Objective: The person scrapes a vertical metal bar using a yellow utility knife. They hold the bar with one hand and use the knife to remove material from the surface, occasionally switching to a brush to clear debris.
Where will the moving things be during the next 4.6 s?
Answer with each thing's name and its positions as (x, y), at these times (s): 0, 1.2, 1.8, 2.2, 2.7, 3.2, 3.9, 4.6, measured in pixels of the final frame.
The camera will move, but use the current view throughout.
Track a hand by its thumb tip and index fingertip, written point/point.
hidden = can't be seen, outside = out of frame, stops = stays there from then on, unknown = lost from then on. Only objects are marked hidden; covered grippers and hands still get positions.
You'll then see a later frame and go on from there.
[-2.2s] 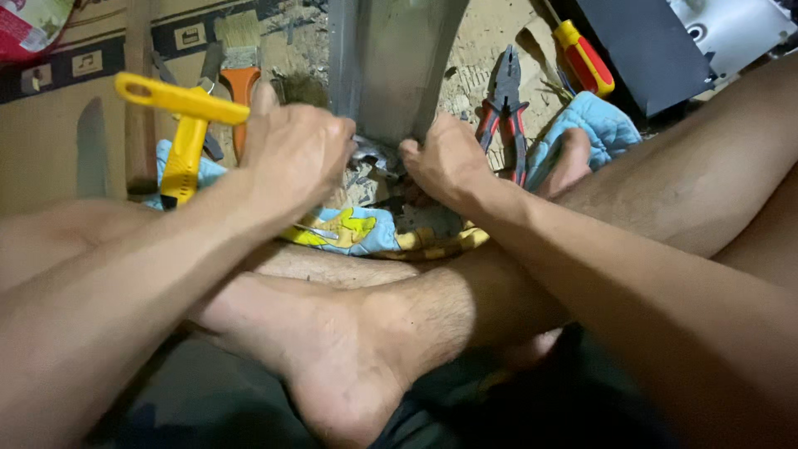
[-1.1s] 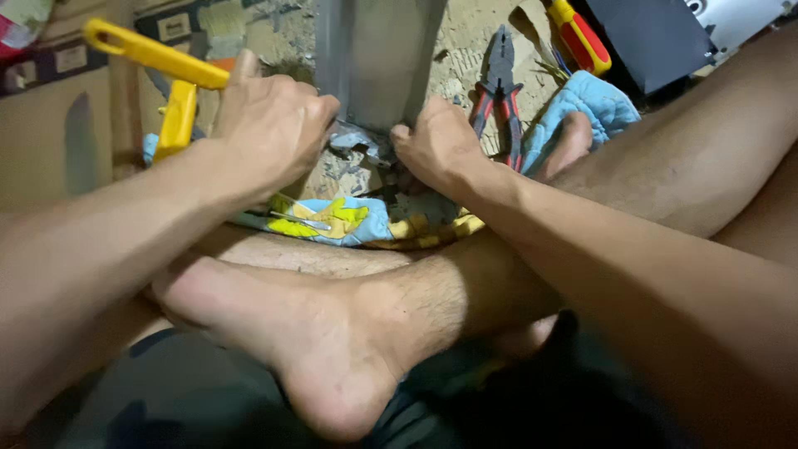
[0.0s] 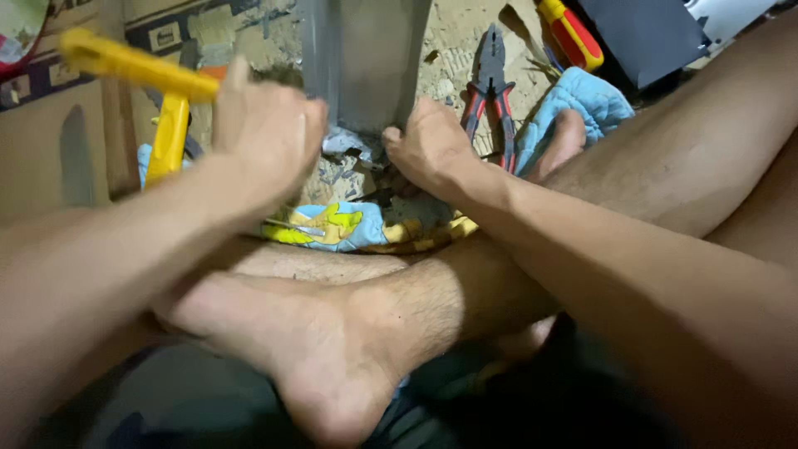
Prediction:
yellow-handled scraper: (165, 75) (184, 113) (205, 88) (194, 89) (187, 110) (177, 116) (170, 194) (188, 198)
left hand: (308, 124)/(285, 160) (318, 132)/(294, 159) (325, 133)/(295, 162) (329, 124)/(311, 150) (317, 136)/(292, 155) (322, 140)/(300, 164) (324, 146)/(312, 164) (334, 149)/(319, 169)
right hand: (395, 129)/(402, 131) (386, 122)/(406, 134) (390, 129)/(404, 148) (389, 130)/(401, 146) (390, 128)/(404, 134) stops

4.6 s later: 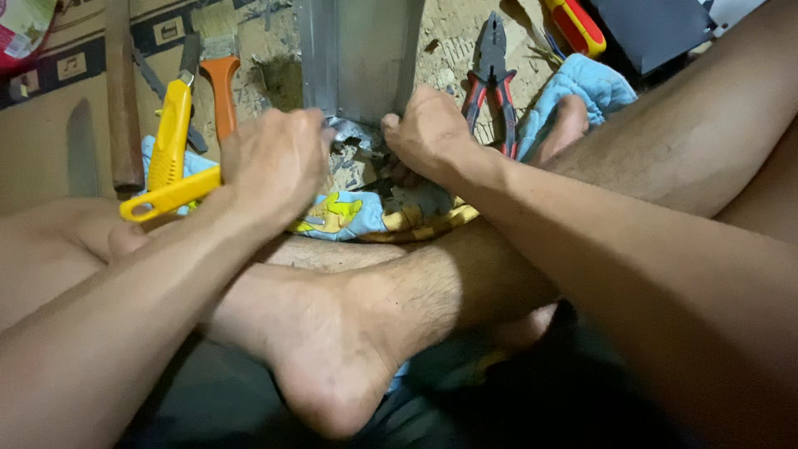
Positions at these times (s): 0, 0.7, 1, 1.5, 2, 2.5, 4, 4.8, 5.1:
yellow-handled scraper: (187, 191) (178, 127) (220, 67) (202, 49) (216, 54) (213, 39) (173, 57) (157, 138) (167, 153)
left hand: (331, 141)/(318, 162) (292, 129)/(276, 146) (337, 126)/(317, 153) (326, 114)/(307, 136) (341, 126)/(319, 144) (337, 117)/(303, 140) (295, 112)/(292, 134) (316, 130)/(301, 141) (309, 143)/(307, 146)
right hand: (385, 127)/(403, 130) (386, 112)/(412, 120) stops

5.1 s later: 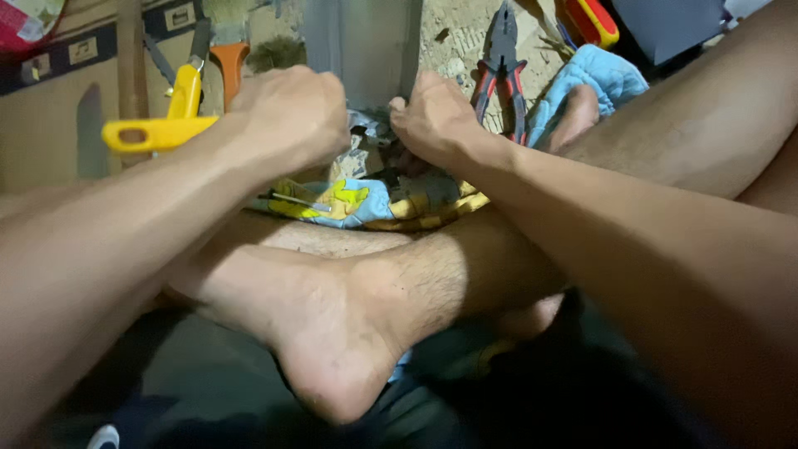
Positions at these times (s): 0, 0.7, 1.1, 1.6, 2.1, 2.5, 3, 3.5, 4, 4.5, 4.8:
yellow-handled scraper: (172, 132) (168, 107) (174, 118) (190, 24) (203, 23) (199, 16) (191, 25) (197, 28) (168, 58) (206, 22) (205, 22)
left hand: (315, 126)/(312, 131) (315, 115)/(307, 120) (324, 125)/(318, 130) (303, 109)/(307, 124) (330, 98)/(311, 123) (310, 104)/(294, 127) (336, 105)/(310, 115) (319, 102)/(311, 121) (330, 111)/(309, 128) (320, 104)/(312, 122) (319, 99)/(316, 119)

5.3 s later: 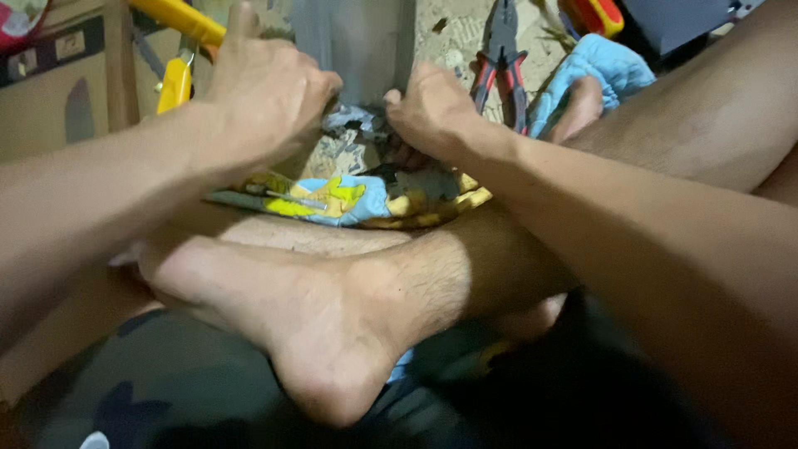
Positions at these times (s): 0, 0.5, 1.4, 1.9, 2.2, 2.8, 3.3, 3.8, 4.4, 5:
yellow-handled scraper: (185, 19) (173, 29) (180, 32) (169, 43) (160, 54) (171, 44) (171, 43) (170, 55) (190, 42) (192, 31)
left hand: (322, 90)/(302, 124) (318, 92)/(301, 124) (313, 107)/(308, 124) (328, 110)/(313, 127) (335, 106)/(308, 120) (326, 100)/(306, 125) (320, 101)/(311, 123) (328, 99)/(307, 128) (323, 97)/(308, 123) (317, 102)/(311, 119)
right hand: (394, 96)/(400, 110) (393, 95)/(404, 107) (393, 94)/(406, 101) (390, 92)/(404, 95) (394, 93)/(409, 97) (392, 96)/(407, 97) (391, 94)/(402, 109) (391, 93)/(405, 104) (395, 95)/(398, 103) (391, 95)/(404, 95)

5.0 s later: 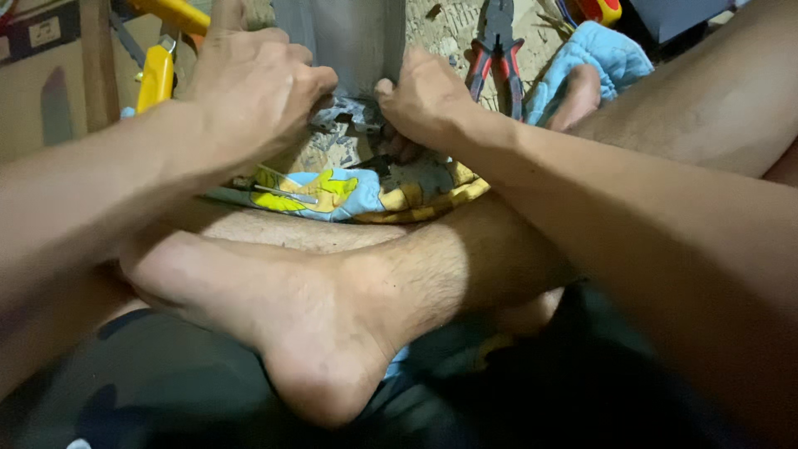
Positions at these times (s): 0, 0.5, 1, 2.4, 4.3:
yellow-handled scraper: (172, 10) (126, 173) (179, 148) (150, 105) (280, 134)
gray metal channel bar: (340, 46) (367, 26) (369, 28) (349, 40) outside
orange-handled paintbrush: (197, 41) (197, 41) (197, 41) (197, 41) (374, 21)
left hand: (307, 89)/(301, 107) (294, 108)/(285, 116) (306, 101)/(314, 109) (293, 87)/(286, 109) (338, 17)/(320, 28)
right hand: (385, 82)/(398, 83) (401, 68)/(401, 73) (403, 67)/(407, 65) (391, 71)/(396, 79) (455, 37)/(456, 6)

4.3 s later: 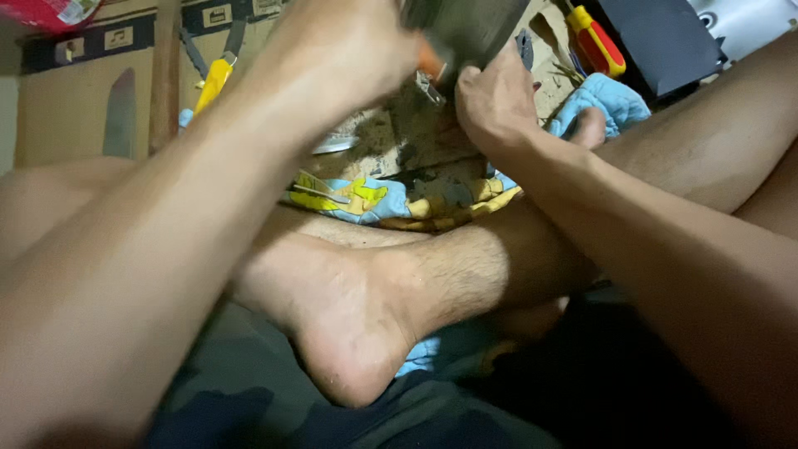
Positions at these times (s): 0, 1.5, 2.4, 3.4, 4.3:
yellow-handled scraper: (332, 141) (218, 103) (219, 83) (223, 134) (244, 152)
gray metal channel bar: (464, 31) (395, 83) (399, 84) (386, 89) (382, 80)
orange-handled paintbrush: (428, 56) hidden hidden hidden (280, 104)
left hand: (393, 51)/(378, 58) (369, 121)/(334, 120) (377, 120)/(330, 126) (380, 128)/(338, 139) (392, 126)/(347, 146)
right hand: (483, 76)/(484, 52) (436, 98)/(432, 98) (431, 103)/(427, 71) (430, 104)/(421, 80) (432, 107)/(425, 87)

